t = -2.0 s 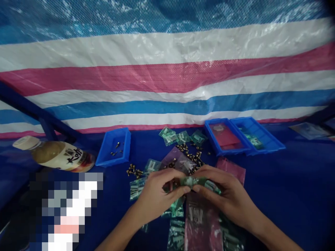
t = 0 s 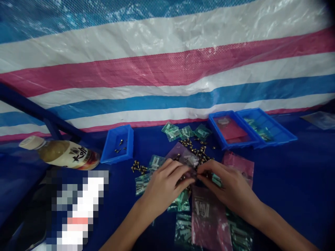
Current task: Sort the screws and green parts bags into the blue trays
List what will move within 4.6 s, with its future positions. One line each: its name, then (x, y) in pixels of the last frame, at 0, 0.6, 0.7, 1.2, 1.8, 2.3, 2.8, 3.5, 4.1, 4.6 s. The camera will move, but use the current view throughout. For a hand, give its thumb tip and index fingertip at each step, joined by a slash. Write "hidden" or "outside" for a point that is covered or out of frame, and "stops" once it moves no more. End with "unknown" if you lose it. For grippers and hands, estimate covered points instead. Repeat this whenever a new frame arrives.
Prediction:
small brass and black screw: (195, 175) (169, 154) (139, 142) hidden hidden hidden hidden hidden hidden hidden
left hand: (192, 179)/(191, 172) (165, 160)/(167, 155) (139, 147)/(139, 142) (154, 151)/(153, 142) (172, 162)/(172, 154) (183, 173)/(184, 170) (193, 178)/(193, 175) (172, 164)/(174, 159) (166, 159)/(168, 155) (172, 163)/(174, 161)
right hand: (203, 176)/(199, 175) (206, 170)/(204, 166) (209, 166)/(206, 164) (204, 170)/(201, 168) (205, 170)/(200, 167) (203, 171)/(199, 168) (202, 183)/(193, 174) (198, 179)/(193, 176) (206, 165)/(204, 163) (205, 168)/(201, 167)

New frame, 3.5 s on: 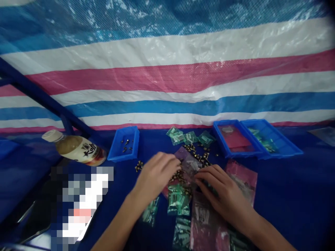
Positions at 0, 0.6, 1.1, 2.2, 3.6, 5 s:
left hand: (175, 166)/(177, 161) (170, 161)/(171, 157) (175, 165)/(177, 164) (196, 185)/(201, 178) (186, 173)/(189, 171) (193, 185)/(194, 187)
right hand: (200, 182)/(195, 180) (208, 170)/(206, 167) (207, 173)/(203, 171) (198, 183)/(194, 187) (202, 185)/(199, 188) (203, 187)/(198, 186)

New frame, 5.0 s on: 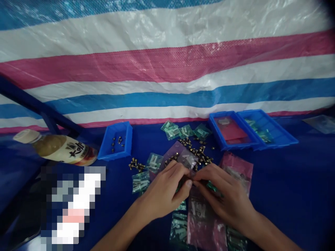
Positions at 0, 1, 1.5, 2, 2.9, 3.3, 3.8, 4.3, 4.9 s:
small green parts bag: (154, 162) (154, 162) (154, 162) (155, 167) (187, 182) (201, 161) (270, 136) hidden hidden
left hand: (189, 181)/(190, 183) (146, 146)/(144, 153) (156, 157)/(152, 150) (162, 168)/(162, 152) (189, 179)/(176, 172) (186, 171)/(184, 168) (171, 158)/(172, 159) (172, 161)/(173, 160) (182, 168)/(180, 165)
right hand: (200, 183)/(194, 182) (203, 186)/(194, 180) (201, 183)/(195, 178) (201, 183)/(196, 179) (195, 181)/(190, 173) (215, 162)/(211, 158) (255, 136)/(256, 129) (213, 160)/(208, 158) (208, 166)/(204, 161)

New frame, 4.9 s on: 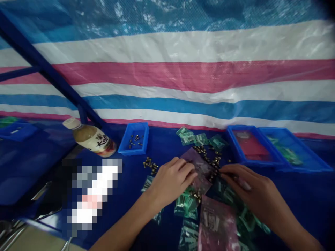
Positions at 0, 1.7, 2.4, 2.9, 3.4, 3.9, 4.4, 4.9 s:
left hand: (197, 175)/(194, 171) (205, 189)/(202, 191) (161, 146)/(159, 144) (192, 161)/(192, 157) (194, 159)/(197, 155) (208, 184)/(211, 178) (208, 187)/(209, 184) (204, 182)/(204, 190)
right hand: (224, 177)/(220, 172) (215, 200)/(205, 193) (227, 172)/(222, 170) (218, 175)/(212, 173) (218, 178)/(211, 173) (215, 182)/(211, 183) (214, 184)/(212, 191) (213, 196)/(207, 196)

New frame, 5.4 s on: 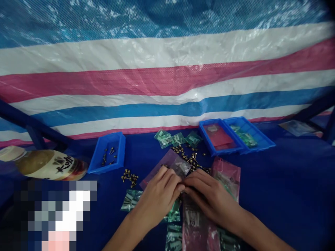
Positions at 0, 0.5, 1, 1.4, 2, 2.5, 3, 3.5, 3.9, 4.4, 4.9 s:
small brass and black screw: (184, 185) (184, 188) (245, 135) (243, 132) stops
small brass and black screw: hidden hidden hidden hidden hidden (185, 186) (185, 184) (180, 183) (103, 153) hidden hidden
left hand: (183, 184)/(180, 189) (188, 192)/(184, 185) (157, 167)/(161, 160) (155, 171)/(165, 165) (168, 170)/(171, 169) (185, 190)/(185, 185) (184, 186)/(184, 191) (178, 182)/(177, 182) (106, 152)/(98, 155) (136, 176)/(135, 176) (142, 169)/(141, 172)
right hand: (187, 191)/(183, 191) (189, 188)/(188, 192) (244, 139)/(246, 132) (201, 173)/(195, 170) (194, 180)/(187, 177) (188, 186)/(185, 191) (190, 194)/(187, 199) (189, 192)/(182, 189) (191, 188)/(185, 186) stops

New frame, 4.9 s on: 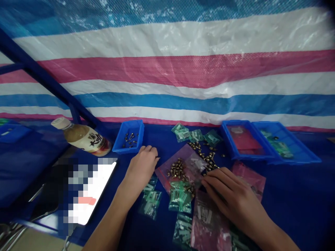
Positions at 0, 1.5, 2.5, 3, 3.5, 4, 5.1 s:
small brass and black screw: hidden (200, 182) (147, 144) hidden hidden hidden hidden
small brass and black screw: hidden hidden hidden hidden (193, 177) (199, 183) (135, 136)
left hand: (158, 157)/(156, 159) (201, 186)/(200, 182) (147, 146)/(146, 145) (155, 157)/(157, 159) (190, 179)/(196, 176) (197, 186)/(202, 182) (136, 138)/(135, 133)

